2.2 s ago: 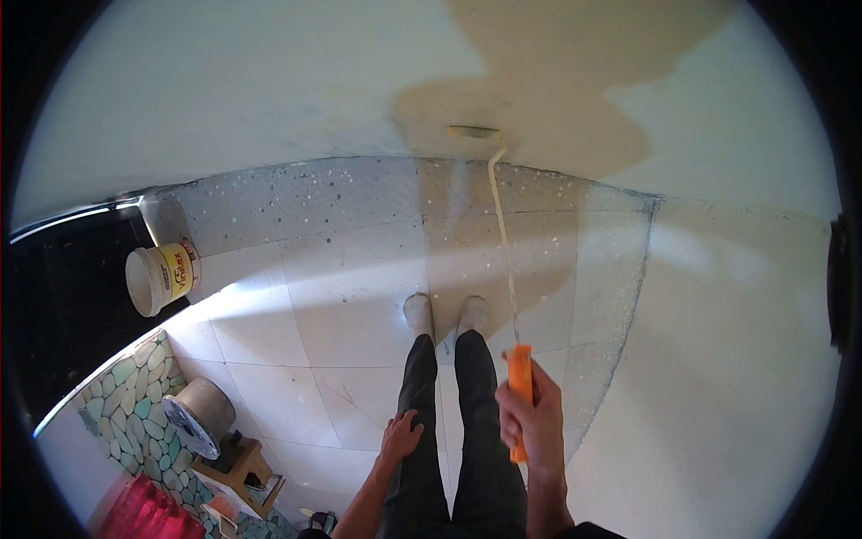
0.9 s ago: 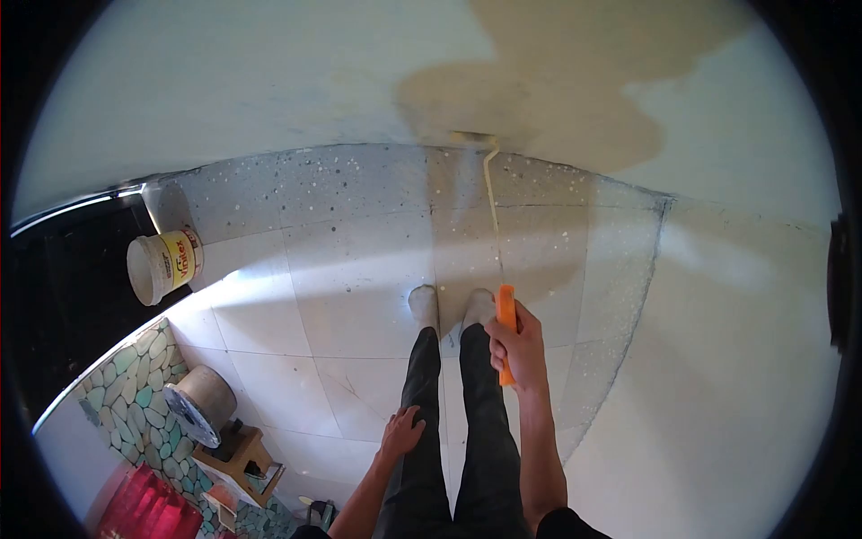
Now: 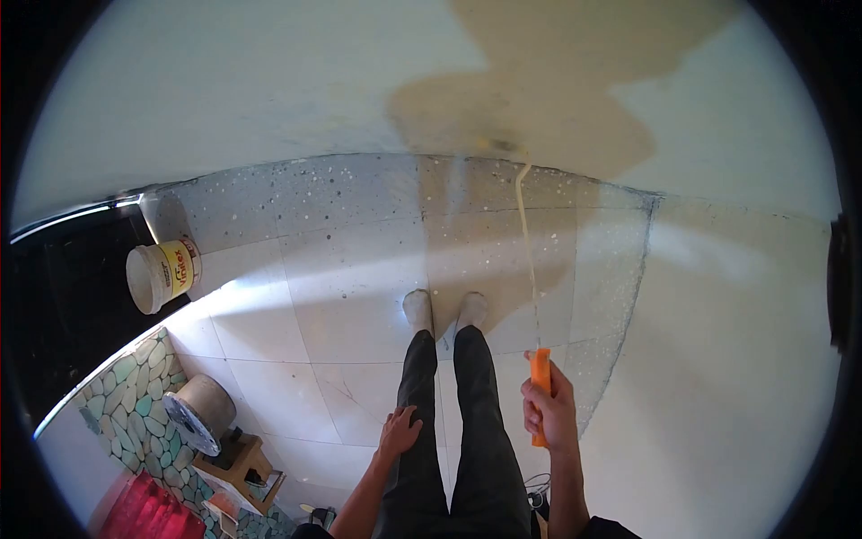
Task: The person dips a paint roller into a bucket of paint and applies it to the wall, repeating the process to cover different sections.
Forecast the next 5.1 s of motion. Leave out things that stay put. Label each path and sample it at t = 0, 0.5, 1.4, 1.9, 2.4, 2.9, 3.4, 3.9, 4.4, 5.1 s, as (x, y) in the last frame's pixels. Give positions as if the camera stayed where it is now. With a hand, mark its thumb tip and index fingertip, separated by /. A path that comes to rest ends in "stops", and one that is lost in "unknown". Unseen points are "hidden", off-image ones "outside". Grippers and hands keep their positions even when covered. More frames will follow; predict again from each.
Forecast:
long paint roller with orange handle: (533, 286) (508, 229) (516, 234) (505, 221) (519, 237) (558, 280) (510, 226) (522, 353) (435, 426) (245, 443)
left hand: (419, 423)/(411, 407) (417, 421)/(411, 405) (418, 422)/(411, 406) (420, 422)/(413, 406) (423, 422)/(415, 406) (422, 421)/(415, 403) (417, 424)/(408, 405) (397, 450)/(392, 436) (362, 488)/(367, 479) (347, 529)/(349, 522)
right hand: (525, 384)/(524, 358) (502, 269)/(501, 259) (509, 276)/(513, 275) (497, 252)/(501, 252) (515, 286)/(515, 275) (552, 372)/(549, 345) (503, 264)/(505, 269) (530, 394)/(533, 401) (452, 450)/(460, 449) (263, 452)/(268, 445)

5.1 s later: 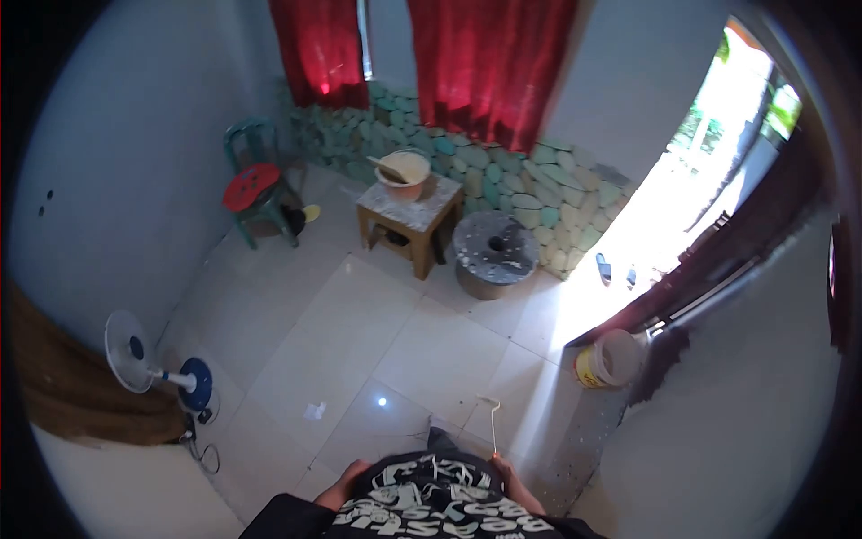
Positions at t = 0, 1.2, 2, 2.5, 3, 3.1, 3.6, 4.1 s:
long paint roller with orange handle: (494, 442) (381, 153) (384, 124) (384, 117) (390, 124) (390, 126) (393, 133) (393, 136)
left hand: (373, 479)/(373, 474) (331, 259)/(332, 264) (340, 187)/(339, 193) (342, 193)/(342, 197) (346, 184)/(343, 189) (346, 187)/(344, 191) stops
right hand: (483, 463)/(482, 467) (385, 181)/(386, 180) (381, 127)/(378, 132) (385, 118)/(380, 123) (388, 127)/(392, 127) (389, 129)/(393, 129) (391, 137)/(395, 136) (390, 140)/(394, 139)

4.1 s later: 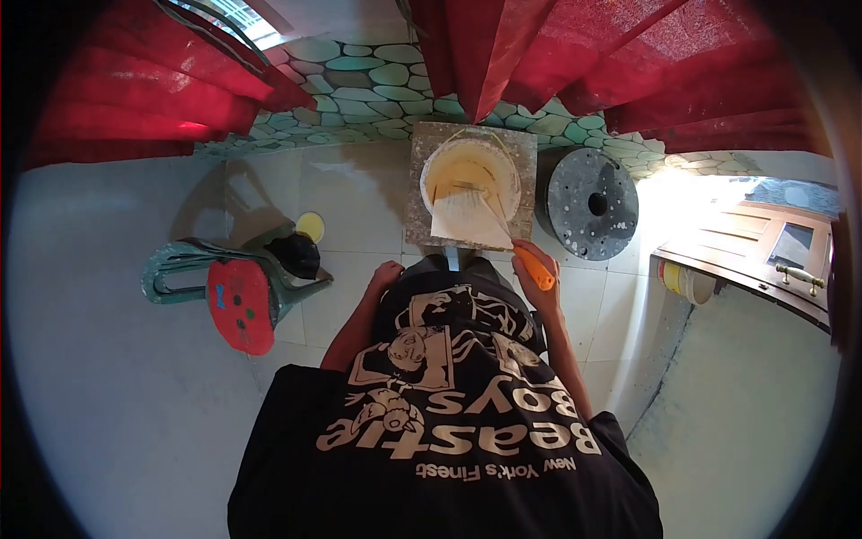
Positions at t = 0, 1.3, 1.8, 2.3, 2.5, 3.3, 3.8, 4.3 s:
long paint roller with orange handle: (505, 229) (512, 244) (528, 262) (508, 219) (503, 222) (505, 233) (503, 229) (514, 252)
right hand: (516, 259)/(516, 244) (532, 276)/(529, 260) (555, 309)/(552, 293) (520, 233)/(518, 222) (517, 242)/(516, 230) (514, 256)/(514, 245) (512, 246)/(512, 235) (519, 276)/(517, 263)

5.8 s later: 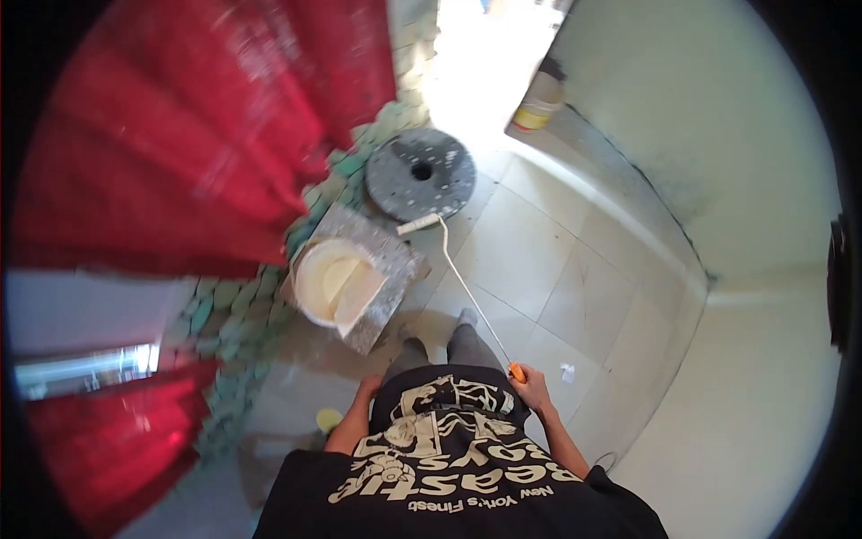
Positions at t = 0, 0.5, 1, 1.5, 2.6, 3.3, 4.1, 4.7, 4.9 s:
long paint roller with orange handle: (477, 307) (570, 341) (611, 342) (651, 319) (725, 224) (734, 208) (720, 211) (700, 214) (708, 213)
left hand: (381, 375)/(380, 375) (445, 305)/(443, 309) (551, 282)/(543, 282) (589, 250)/(589, 251) (666, 220)/(663, 222) (690, 224)/(682, 219) (684, 240)/(677, 236) stops
right hand: (508, 379)/(511, 372) (547, 383)/(546, 388) (585, 371)/(581, 377) (631, 336)/(626, 343) (724, 236)/(721, 239) (736, 218)/(734, 219) (722, 218)/(720, 219) (699, 218)/(699, 219) (708, 218)/(708, 219)

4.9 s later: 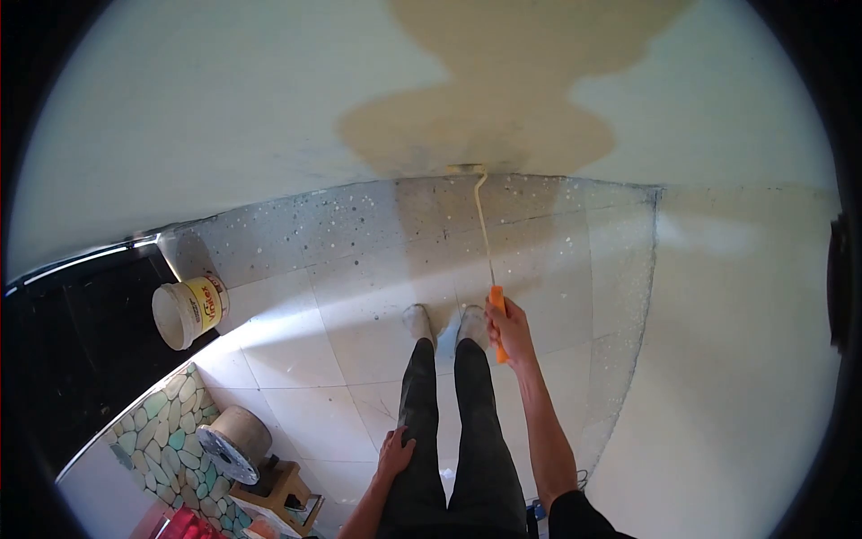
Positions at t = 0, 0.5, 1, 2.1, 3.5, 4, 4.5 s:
long paint roller with orange handle: (489, 259) (495, 261) (500, 263) (491, 268) (474, 263) (500, 299) (490, 265)
right hand: (485, 297)/(485, 306) (492, 307)/(492, 308) (496, 323)/(495, 313) (487, 334)/(489, 324) (467, 318)/(470, 312) (489, 400)/(491, 383) (484, 324)/(485, 313)

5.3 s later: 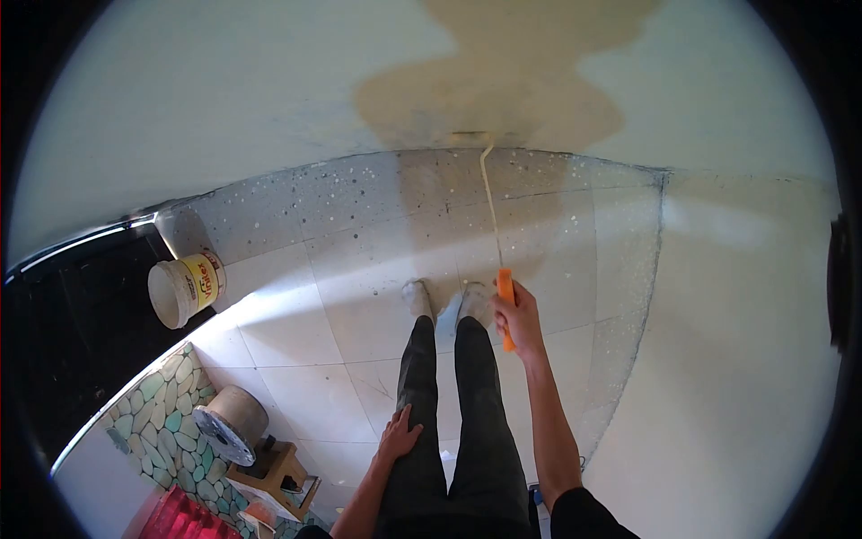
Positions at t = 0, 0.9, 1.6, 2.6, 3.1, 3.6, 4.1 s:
long paint roller with orange handle: (496, 237) (501, 236) (498, 235) (514, 262) (491, 250) (483, 237) (482, 252)
right hand: (492, 304)/(492, 290) (493, 298)/(494, 285) (494, 299)/(496, 288) (510, 367)/(506, 351) (490, 337)/(488, 335) (484, 305)/(486, 307) (479, 335)/(479, 336)

